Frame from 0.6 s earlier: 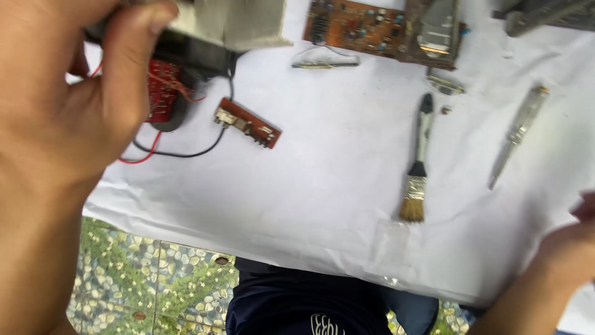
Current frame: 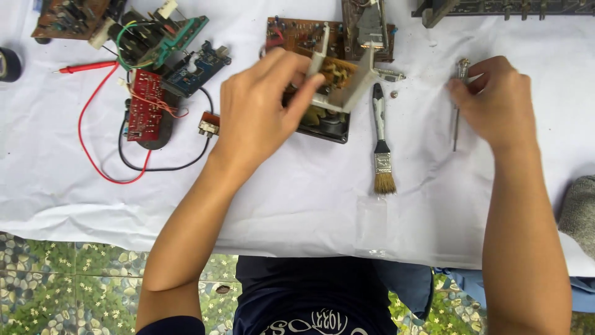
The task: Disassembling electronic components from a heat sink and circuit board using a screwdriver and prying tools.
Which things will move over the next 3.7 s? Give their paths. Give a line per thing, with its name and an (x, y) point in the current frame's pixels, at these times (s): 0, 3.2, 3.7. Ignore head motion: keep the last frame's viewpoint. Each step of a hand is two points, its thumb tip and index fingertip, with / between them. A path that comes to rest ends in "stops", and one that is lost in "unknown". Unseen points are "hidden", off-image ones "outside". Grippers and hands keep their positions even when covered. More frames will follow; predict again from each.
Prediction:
clear-handled tester screwdriver: (459, 100) (370, 63) (359, 64)
left hand: (319, 72)/(305, 77) (299, 87)/(306, 88) (301, 86)/(305, 87)
right hand: (456, 83)/(471, 76) (376, 21)/(396, 16) (361, 15)/(383, 34)

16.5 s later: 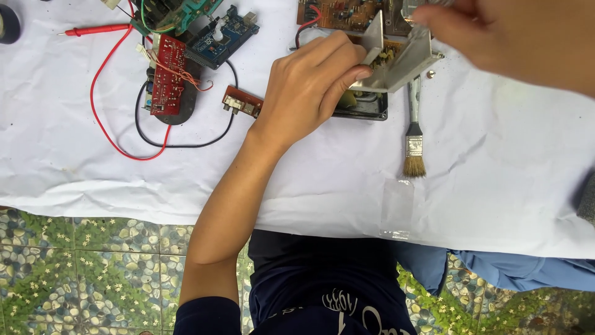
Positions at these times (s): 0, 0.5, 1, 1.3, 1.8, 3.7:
metal heat sink assembly with circuit board and black panel: (378, 74) (400, 64) (293, 45) (329, 61) (336, 48) (272, 44)
clear-handled tester screwdriver: (416, 39) (522, 87) (520, 92) (564, 105) (573, 103) (325, 82)
left hand: (361, 61)/(352, 68) (368, 65)/(372, 61) (349, 59)/(351, 68) (354, 90)/(349, 99) (360, 70)/(352, 88) (240, 21)/(229, 26)
right hand: (423, 9)/(462, 27) (534, 30)/(524, 36) (502, 66)/(490, 69) (553, 83)/(537, 85) (560, 78)/(541, 79) (309, 89)/(313, 77)

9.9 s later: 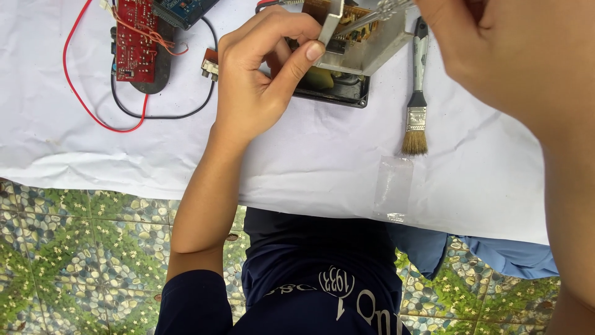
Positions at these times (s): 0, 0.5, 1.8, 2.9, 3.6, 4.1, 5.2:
metal heat sink assembly with circuit board and black panel: (347, 51) (350, 48) (347, 51) (319, 12) (335, 9) (389, 55) (408, 14)
clear-handled tester screwdriver: hidden outside outside hidden hidden (591, 47) (467, 58)
left hand: (316, 38)/(316, 48) (315, 40)/(314, 49) (313, 45)/(310, 51) (331, 65)/(350, 67) (319, 51)/(340, 61) (365, 24)/(321, 60) (266, 66)/(282, 76)

